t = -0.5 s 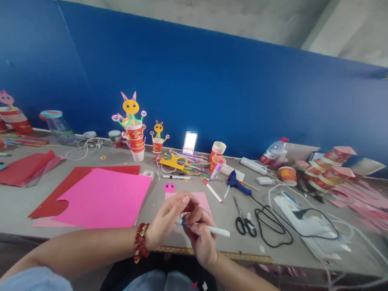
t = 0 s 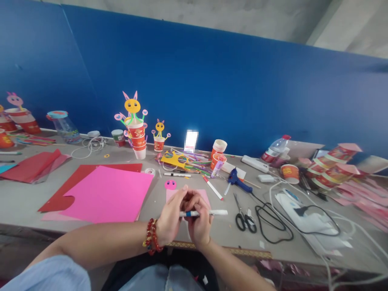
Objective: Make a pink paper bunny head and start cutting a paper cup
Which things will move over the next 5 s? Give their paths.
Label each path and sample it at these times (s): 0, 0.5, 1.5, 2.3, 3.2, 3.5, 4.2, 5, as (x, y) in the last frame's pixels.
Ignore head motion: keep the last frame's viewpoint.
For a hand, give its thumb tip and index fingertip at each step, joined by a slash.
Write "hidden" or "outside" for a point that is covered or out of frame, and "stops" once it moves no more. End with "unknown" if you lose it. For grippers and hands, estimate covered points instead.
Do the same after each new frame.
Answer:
white marker with blue tip: (203, 213) (194, 172) (179, 167) stops
light pink paper sheet with jagged edge: (195, 196) (195, 196) (196, 186) (189, 186) (188, 184) stops
black-handled scissors: (242, 216) (242, 216) hidden (254, 217) (257, 199) (263, 207) (282, 232) (244, 217)
left hand: (188, 187)/(195, 197) (185, 175)/(184, 176) (182, 178)/(186, 179) (179, 180)/(182, 186) (179, 179)/(180, 185) stops
right hand: (193, 200)/(190, 212) (205, 177)/(203, 177) (212, 184)/(213, 183) (254, 218)/(255, 220) (246, 202)/(247, 201) unknown

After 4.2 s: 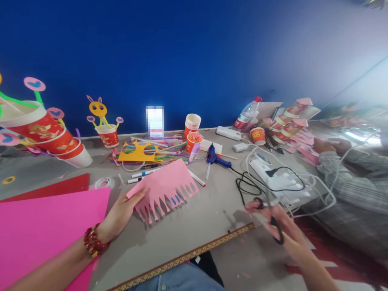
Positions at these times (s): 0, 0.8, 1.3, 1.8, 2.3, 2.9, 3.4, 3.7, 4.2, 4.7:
light pink paper sheet with jagged edge: (164, 188) (163, 187) (161, 184) (154, 190) (153, 193) (148, 191) (141, 172) (141, 174) (145, 178) (145, 180)
black-handled scissors: (269, 210) (232, 211) (207, 186) (184, 179) (185, 182) (194, 178) (179, 192) stops
left hand: (148, 189)/(153, 189) (145, 189)/(151, 189) (143, 187)/(150, 192) (114, 189)/(138, 189) (115, 195)/(144, 192) (146, 171)/(133, 178) (136, 160)/(123, 166) (136, 159)/(125, 166) (145, 163)/(133, 170) (146, 165)/(132, 170)
right hand: (266, 221)/(260, 210) (236, 222)/(219, 211) (209, 195)/(203, 193) (173, 187)/(179, 181) (175, 193)/(178, 183) (189, 184)/(189, 184) (183, 204)/(185, 203) (182, 203)/(184, 203) stops

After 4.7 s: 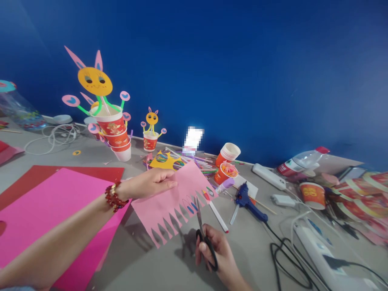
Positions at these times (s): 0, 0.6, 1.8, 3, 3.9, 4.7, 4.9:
light pink paper sheet with jagged edge: (173, 200) (174, 200) (173, 200) (173, 200) (173, 201) (176, 209) (175, 210)
black-handled scissors: (202, 230) (202, 229) (201, 229) (199, 230) (201, 233) (197, 238) (197, 238)
left hand: (177, 184)/(163, 184) (177, 184)/(162, 183) (177, 184)/(164, 185) (176, 184)/(162, 185) (175, 185)/(160, 185) (179, 193)/(164, 191) (178, 194)/(164, 191)
right hand: (200, 243)/(202, 245) (199, 242)/(203, 244) (198, 243)/(205, 246) (195, 249)/(207, 248) (199, 251)/(205, 250) (196, 256)/(207, 252) (195, 255)/(207, 252)

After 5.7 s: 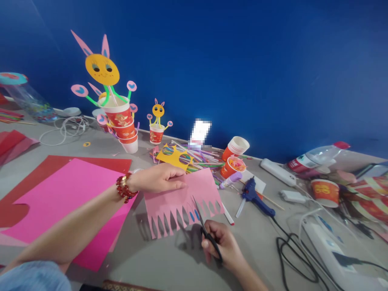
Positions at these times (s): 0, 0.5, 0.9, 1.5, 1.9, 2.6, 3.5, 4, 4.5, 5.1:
light pink paper sheet with jagged edge: (183, 200) (183, 200) (182, 201) (182, 203) (180, 205) (183, 201) (208, 189) (198, 190) (201, 194) (200, 195)
black-handled scissors: (204, 228) (203, 228) (202, 230) (202, 231) (201, 231) (201, 230) (209, 222) (208, 230) stops
left hand: (186, 185)/(171, 182) (186, 186)/(172, 184) (185, 188)/(170, 184) (185, 189)/(169, 182) (184, 191)/(168, 184) (187, 184)/(182, 183) (200, 206)/(198, 208) (198, 205)/(188, 211) (196, 212)/(190, 217) (196, 213)/(188, 217)
right hand: (202, 243)/(213, 242) (201, 244)/(213, 241) (200, 246)/(213, 242) (199, 248)/(214, 243) (196, 249)/(214, 247) (196, 250)/(211, 245) (203, 238)/(211, 239) (207, 251)/(213, 245) (208, 251)/(215, 244) (207, 248)/(217, 244)

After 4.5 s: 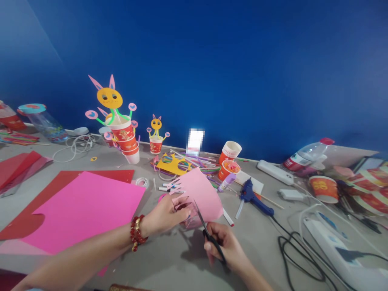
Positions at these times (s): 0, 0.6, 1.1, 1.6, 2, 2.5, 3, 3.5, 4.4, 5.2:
light pink paper sheet with jagged edge: (197, 196) (197, 196) (195, 197) (193, 197) (192, 210) stops
black-handled scissors: (206, 230) (206, 229) (208, 229) (208, 229) (214, 245) (193, 221) (200, 212) (180, 220) stops
small pink paper piece with two blue marks: hidden hidden hidden (182, 213) (175, 233) (178, 232) (182, 213) (167, 198) stops
left hand: (191, 210)/(187, 215) (192, 211)/(185, 215) (193, 211)/(185, 210) (187, 213)/(182, 213) (180, 233)/(172, 234) (177, 234)/(179, 241) (187, 218)/(188, 221) (176, 199)/(175, 208) stops
right hand: (205, 246)/(214, 243) (204, 244)/(216, 243) (203, 245)/(218, 241) (201, 240)/(218, 240) (213, 270)/(228, 262) (181, 237)/(189, 226) (184, 219)/(191, 215) (179, 232)/(184, 237) (176, 229)/(183, 236) (176, 228)/(185, 236)

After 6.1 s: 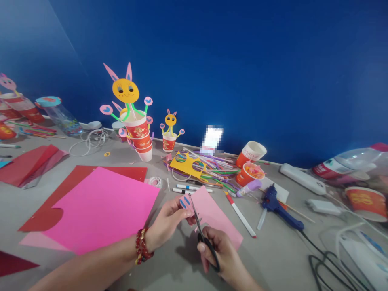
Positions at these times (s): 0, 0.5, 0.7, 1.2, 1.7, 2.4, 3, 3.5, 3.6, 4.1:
left hand: (195, 210)/(194, 214) (193, 208)/(194, 215) (193, 208)/(194, 215) (192, 209)/(193, 216) (192, 209)/(194, 217) (190, 209)/(191, 217) (192, 215)/(192, 224) (191, 215)/(190, 224) stops

